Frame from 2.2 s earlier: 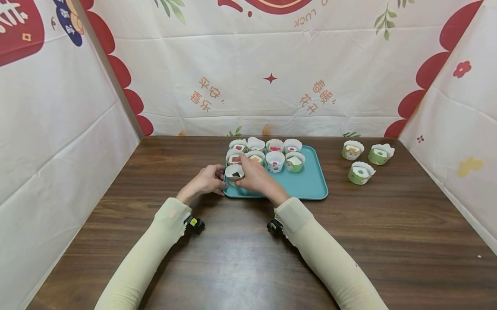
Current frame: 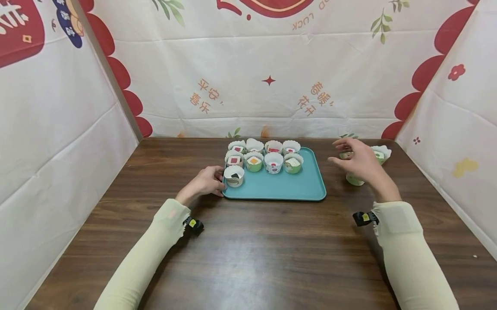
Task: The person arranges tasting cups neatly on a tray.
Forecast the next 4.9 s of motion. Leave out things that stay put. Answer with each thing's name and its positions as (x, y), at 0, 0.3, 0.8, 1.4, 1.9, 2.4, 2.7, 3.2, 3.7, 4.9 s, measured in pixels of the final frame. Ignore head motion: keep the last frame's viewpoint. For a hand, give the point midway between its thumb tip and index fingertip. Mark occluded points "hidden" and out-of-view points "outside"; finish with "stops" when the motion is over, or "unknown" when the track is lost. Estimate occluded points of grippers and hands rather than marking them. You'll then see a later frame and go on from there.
green paper cup with green-dot sample: (356, 177) (356, 177) (356, 177) (358, 174) (358, 174) (358, 174) (359, 172) (359, 171) (358, 170) (339, 161)
right hand: (340, 152) (355, 154) (367, 163) (365, 171) (364, 172) (364, 171) (365, 169) (365, 167) (365, 166) (343, 158)

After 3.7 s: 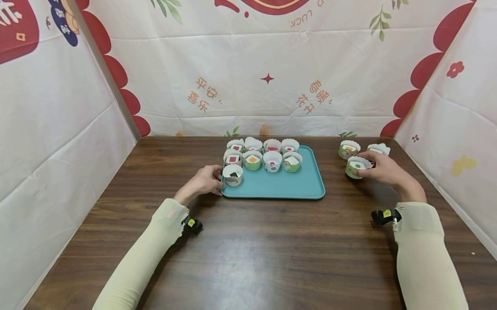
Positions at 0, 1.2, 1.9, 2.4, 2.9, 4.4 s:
green paper cup with green-dot sample: (357, 168) (338, 160) (329, 159) (314, 161) (300, 163) (258, 167)
right hand: (364, 164) (342, 157) (333, 157) (319, 158) (305, 161) (262, 166)

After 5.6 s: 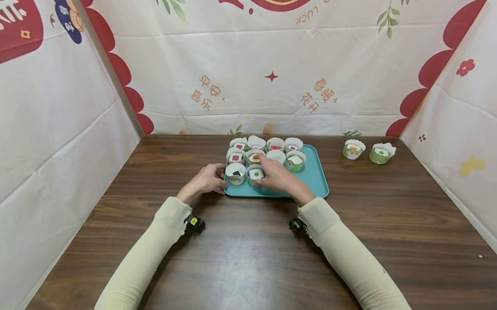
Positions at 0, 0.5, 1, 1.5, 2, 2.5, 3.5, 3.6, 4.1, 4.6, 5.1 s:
right hand: (261, 170) (262, 169) (264, 168) (266, 163) (277, 153) (313, 145) (388, 146) (388, 150) (387, 157) (387, 165) (390, 161)

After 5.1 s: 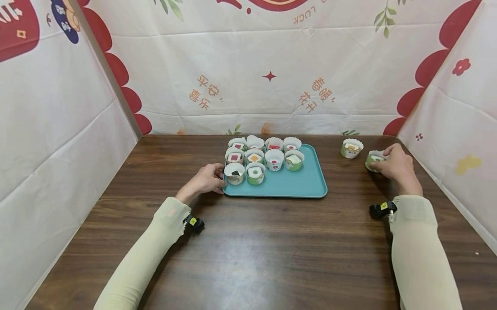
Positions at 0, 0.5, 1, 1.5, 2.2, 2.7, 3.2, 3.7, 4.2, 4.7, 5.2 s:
green paper cup with green-dot sample: (377, 161) (379, 158) (379, 149) (364, 143) (323, 146) (303, 153) (290, 158) (281, 165) (278, 171) stops
right hand: (388, 160) (389, 153) (387, 145) (371, 139) (328, 142) (307, 149) (294, 155) (285, 163) (283, 165) stops

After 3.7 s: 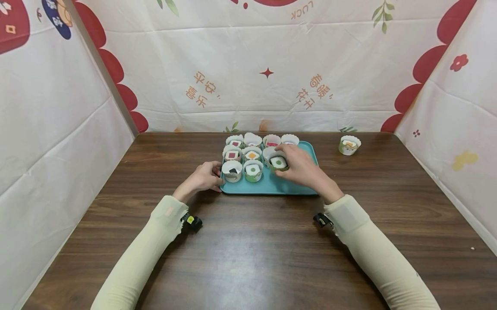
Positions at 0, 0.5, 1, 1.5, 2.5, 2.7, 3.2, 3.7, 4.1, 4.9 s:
green paper cup with green-dot sample: (279, 163) (275, 168) stops
right hand: (283, 160) (281, 163) (282, 164) (282, 167) (283, 161) (286, 158) (317, 139) (351, 135) (359, 142) (361, 156)

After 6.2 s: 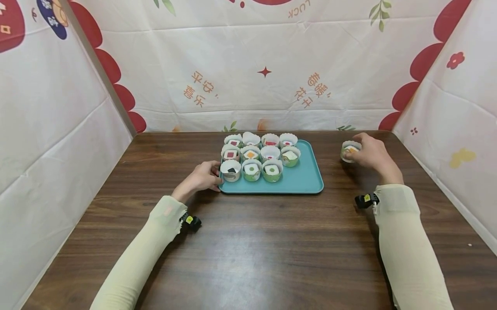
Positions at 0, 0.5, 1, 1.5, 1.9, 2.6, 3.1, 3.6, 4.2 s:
paper tasting cup with orange sample: (351, 152) (343, 148) (330, 146) (310, 153) (299, 160) (294, 167) (292, 170) stops
right hand: (357, 146) (348, 144) (334, 144) (313, 152) (304, 159) (298, 166) stops

